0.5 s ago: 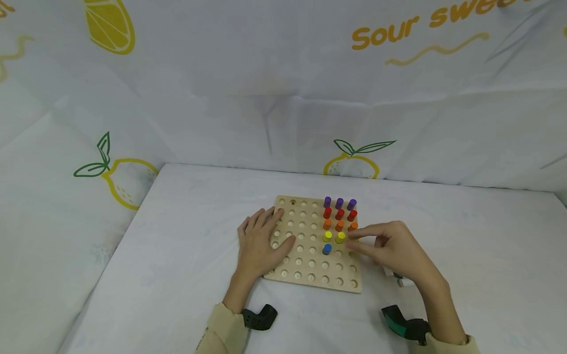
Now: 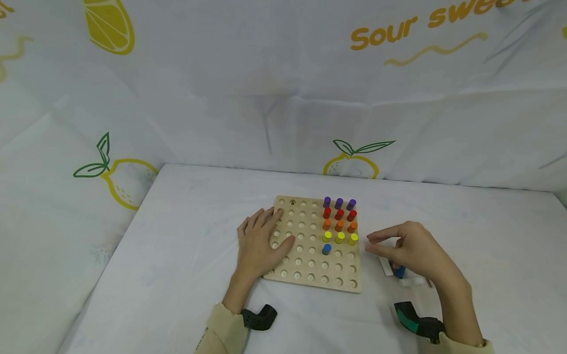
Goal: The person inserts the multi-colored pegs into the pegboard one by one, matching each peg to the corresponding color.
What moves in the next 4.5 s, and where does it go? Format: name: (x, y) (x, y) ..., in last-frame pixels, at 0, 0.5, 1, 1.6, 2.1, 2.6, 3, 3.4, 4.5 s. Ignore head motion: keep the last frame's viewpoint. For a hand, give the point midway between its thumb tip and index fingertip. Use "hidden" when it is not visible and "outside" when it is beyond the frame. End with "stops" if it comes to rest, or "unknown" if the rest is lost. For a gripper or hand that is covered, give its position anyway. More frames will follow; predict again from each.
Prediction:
blue peg: (396, 256) (396, 256) (396, 256) (395, 255) (393, 244) (391, 242) (388, 239) (378, 238) (349, 250)
right hand: (373, 246) (386, 250) (407, 248) (400, 252) (397, 248) (394, 245) (388, 243) (377, 243) (355, 256)

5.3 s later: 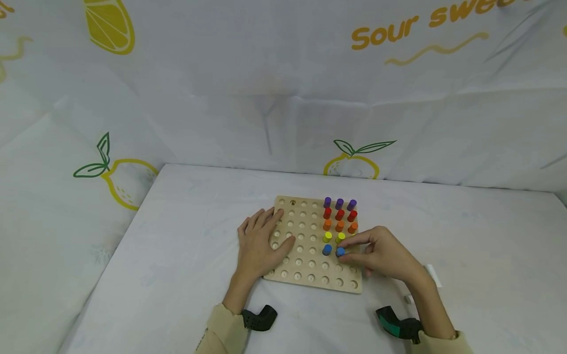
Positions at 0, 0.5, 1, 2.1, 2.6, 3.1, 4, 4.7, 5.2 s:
blue peg: (417, 281) (417, 281) (417, 281) (412, 268) (399, 246) (398, 245) (380, 241) (359, 251) (356, 254)
right hand: (346, 258) (347, 257) (369, 256) (417, 271) (402, 252) (396, 250) (384, 245) (364, 256) (362, 258)

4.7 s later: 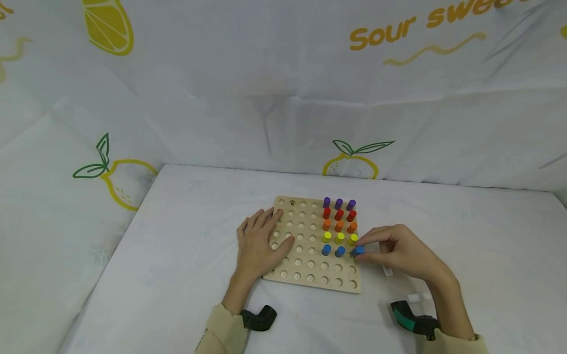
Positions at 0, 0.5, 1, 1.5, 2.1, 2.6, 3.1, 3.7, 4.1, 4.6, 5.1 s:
white peg: (387, 270) (387, 270) (387, 270) (387, 270) (387, 270) (385, 264) (379, 250) (379, 249) (372, 249) (361, 259) (341, 262)
right hand: (363, 256) (361, 258) (361, 259) (363, 259) (387, 260) (388, 265) (381, 256) (377, 256) (372, 256) (366, 266) (347, 270)

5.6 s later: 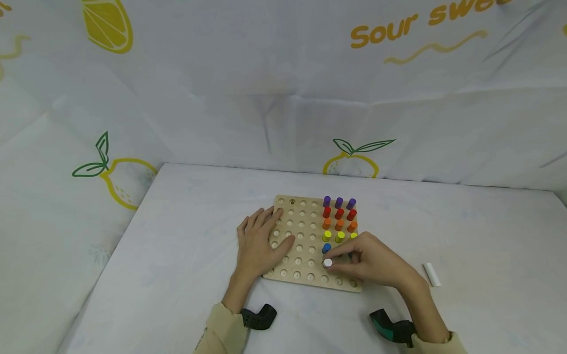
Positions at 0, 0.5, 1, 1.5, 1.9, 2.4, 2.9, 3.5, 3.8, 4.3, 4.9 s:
white peg: (416, 296) (416, 296) (416, 296) (416, 296) (416, 296) (416, 296) (419, 295) (416, 291) (415, 289) (402, 283) (381, 269)
right hand: (333, 271) (332, 271) (334, 270) (347, 266) (378, 274) (402, 285) (417, 299) (415, 297) (413, 295) (405, 289) (388, 276)

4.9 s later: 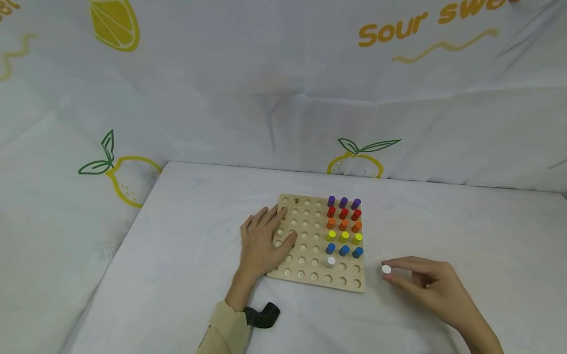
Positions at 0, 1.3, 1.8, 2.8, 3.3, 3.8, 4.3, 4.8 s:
white peg: (386, 269) (347, 264) stops
right hand: (393, 277) (353, 269) (351, 269) (381, 270) (425, 266) (436, 270) stops

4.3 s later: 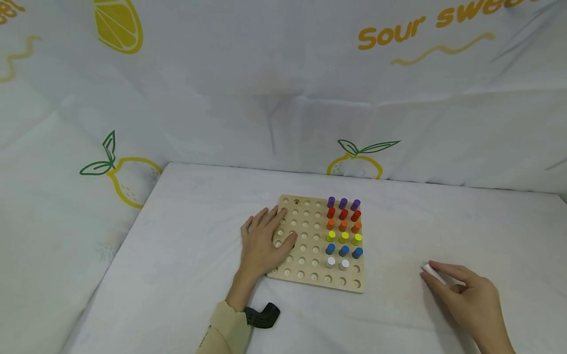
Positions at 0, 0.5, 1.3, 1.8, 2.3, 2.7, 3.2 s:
white peg: (433, 273) (432, 271) (390, 259) (361, 266) stops
right hand: (436, 272) (433, 269) (395, 263) (370, 270) (364, 274) (365, 273) (372, 268)

